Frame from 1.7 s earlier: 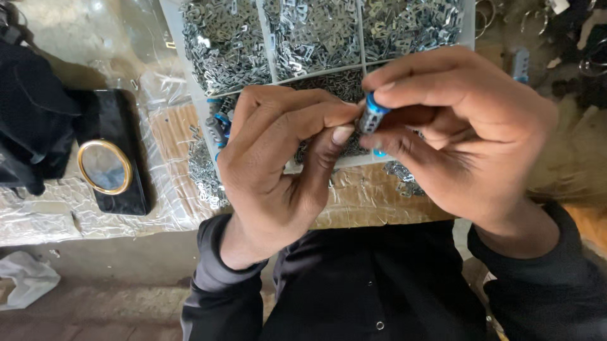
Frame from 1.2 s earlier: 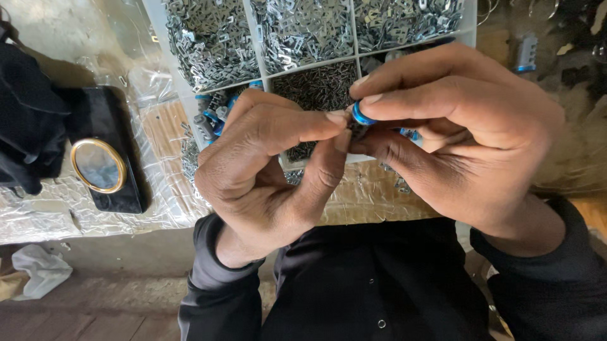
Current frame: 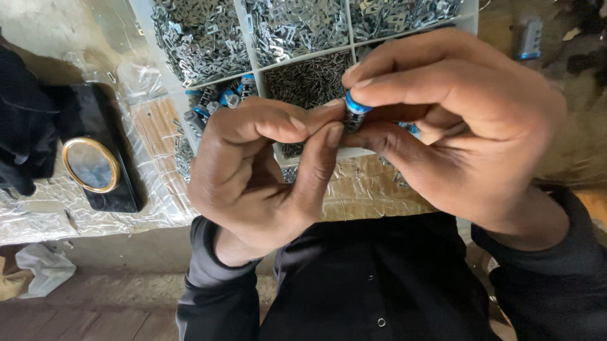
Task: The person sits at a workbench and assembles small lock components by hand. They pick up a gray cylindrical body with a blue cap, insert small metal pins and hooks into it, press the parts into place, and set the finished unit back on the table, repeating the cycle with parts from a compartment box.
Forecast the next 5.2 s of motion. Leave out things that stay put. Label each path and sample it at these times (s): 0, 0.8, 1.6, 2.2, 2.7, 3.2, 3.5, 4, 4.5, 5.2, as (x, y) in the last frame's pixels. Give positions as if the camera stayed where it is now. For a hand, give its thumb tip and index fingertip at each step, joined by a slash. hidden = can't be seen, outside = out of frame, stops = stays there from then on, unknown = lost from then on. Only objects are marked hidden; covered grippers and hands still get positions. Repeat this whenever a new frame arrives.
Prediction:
gray lock cylinder with blue cap: (355, 113) (346, 124) (361, 104) (362, 110) (360, 113) (356, 112) (352, 109) (361, 103) (361, 115) (373, 87)
left hand: (326, 125)/(288, 114) (329, 135)/(295, 137) (326, 118)/(304, 106) (339, 125)/(309, 126) (326, 132)/(294, 123) (328, 125)/(298, 108) (337, 119)/(301, 102) (333, 114)/(320, 104) (337, 124)/(307, 115) (343, 96)/(329, 95)
right hand: (360, 119)/(361, 88) (356, 119)/(349, 108) (369, 112)/(378, 71) (365, 117)/(371, 99) (357, 125)/(367, 97) (361, 123)/(373, 96) (354, 120)/(354, 87) (367, 110)/(377, 76) (364, 122)/(373, 95) (374, 100)/(392, 50)

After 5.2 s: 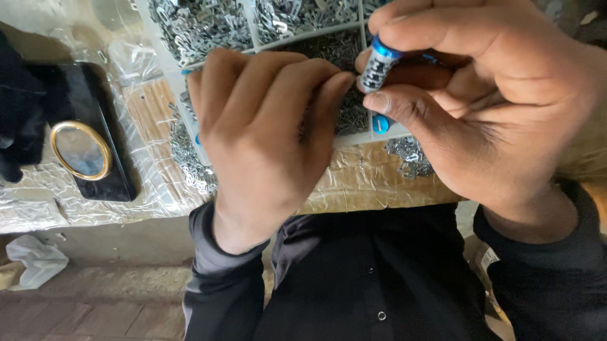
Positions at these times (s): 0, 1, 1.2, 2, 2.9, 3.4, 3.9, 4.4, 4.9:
gray lock cylinder with blue cap: (378, 65) (377, 71) (370, 88) (361, 101) (367, 130) (590, 209) (481, 227) outside (511, 199)
black-headed keys on a ring: hidden hidden hidden hidden hidden hidden hidden (487, 204) (454, 171)
left hand: (345, 77)/(331, 74) (337, 92)/(327, 81) (341, 107)/(318, 98) (334, 114)/(298, 91) (348, 126)/(308, 100) (480, 142)/(495, 131) (494, 135)/outside (436, 213)/(461, 203) (325, 212)/(338, 206)
right hand: (378, 80)/(400, 23) (381, 83)/(401, 27) (376, 96)/(391, 57) (366, 118)/(381, 75) (357, 140)/(385, 108) (553, 205)/outside (472, 239)/(501, 217) (564, 224)/outside (490, 214)/(537, 178)

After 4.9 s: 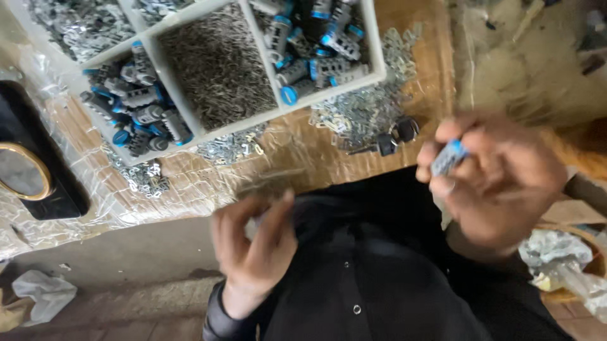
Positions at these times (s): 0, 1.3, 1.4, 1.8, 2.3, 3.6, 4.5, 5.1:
gray lock cylinder with blue cap: (449, 157) (300, 228) (298, 235) (302, 234) (302, 225) (327, 234) (315, 240) (336, 226)
left hand: (280, 200)/(288, 192) (225, 191)/(168, 166) (227, 191)/(172, 166) (215, 194)/(164, 167) (211, 221)/(198, 227) (244, 206)/(246, 207) (308, 243)/(296, 233) (289, 188)/(251, 153)
right hand: (434, 176)/(466, 131) (303, 247)/(296, 219) (301, 247)/(294, 221) (304, 250)/(297, 223) (304, 242)/(295, 208) (336, 247)/(327, 216) (323, 247)/(306, 223) (341, 240)/(331, 207)

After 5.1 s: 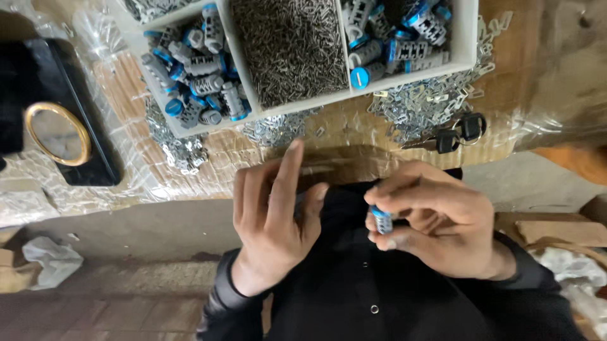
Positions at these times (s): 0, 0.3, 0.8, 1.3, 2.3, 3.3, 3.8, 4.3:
gray lock cylinder with blue cap: (382, 220) (376, 218) (396, 210) (359, 206) (368, 238) (392, 203) (393, 203) (422, 176)
left hand: (334, 177)/(303, 136) (318, 196)/(328, 183) (319, 186)/(318, 186) (304, 191)/(301, 186) (372, 236)/(366, 209) (354, 179)/(357, 159) (356, 207)/(355, 204) (396, 206)/(400, 172)
right hand: (384, 235)/(380, 200) (378, 234)/(375, 199) (394, 227)/(398, 198) (358, 227)/(357, 193) (375, 249)/(367, 218) (393, 225)/(395, 192) (390, 222)/(397, 184) (435, 183)/(426, 151)

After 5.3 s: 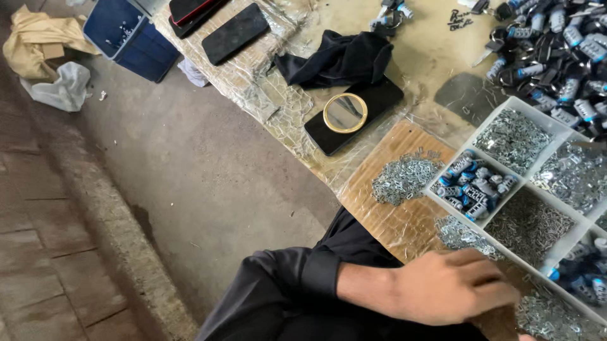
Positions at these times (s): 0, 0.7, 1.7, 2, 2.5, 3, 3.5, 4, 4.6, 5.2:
gray lock cylinder with blue cap: hidden outside outside (458, 340) (461, 338) outside outside outside outside outside
left hand: (480, 301)/(505, 292) (479, 323)/(485, 311) outside outside (440, 333)/(466, 313) outside outside (394, 278)/(411, 271) (437, 309)/(462, 288) (393, 284)/(405, 289)
right hand: (526, 329)/(513, 308) outside/(507, 320) outside/(486, 340) outside/(453, 329) outside/(474, 328) outside/(477, 333) outside outside outside outside

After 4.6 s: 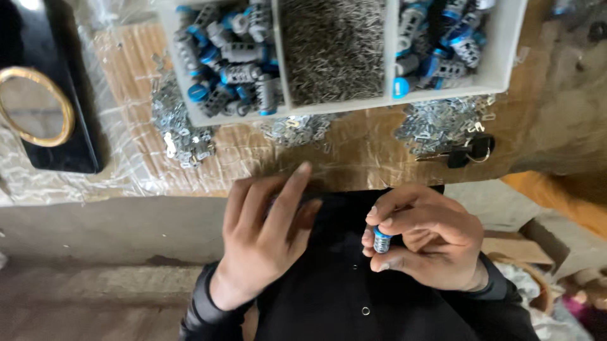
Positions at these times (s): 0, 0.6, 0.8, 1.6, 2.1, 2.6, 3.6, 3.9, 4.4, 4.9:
gray lock cylinder with blue cap: (381, 240) (387, 230) (387, 231) (374, 255) (383, 201) (432, 182) (331, 162) (325, 173) hidden hidden
black-headed keys on a ring: (467, 154) (467, 154) (467, 154) (467, 154) (467, 154) (467, 154) (254, 159) (265, 183) hidden hidden
left hand: (322, 186)/(316, 154) (276, 198)/(285, 196) (364, 241)/(362, 237) (374, 257)/(368, 236) (366, 207)/(363, 197) (292, 181)/(286, 174) (283, 137)/(282, 128) (317, 158)/(310, 139) outside (246, 94)/(252, 50)
right hand: (377, 259)/(381, 224) (384, 254)/(391, 215) (388, 254)/(394, 214) (376, 275)/(375, 236) (409, 227)/(396, 187) (430, 196)/(428, 180) (337, 173)/(330, 153) (331, 180)/(336, 159) (413, 136)/(445, 79) (425, 59)/(418, 40)

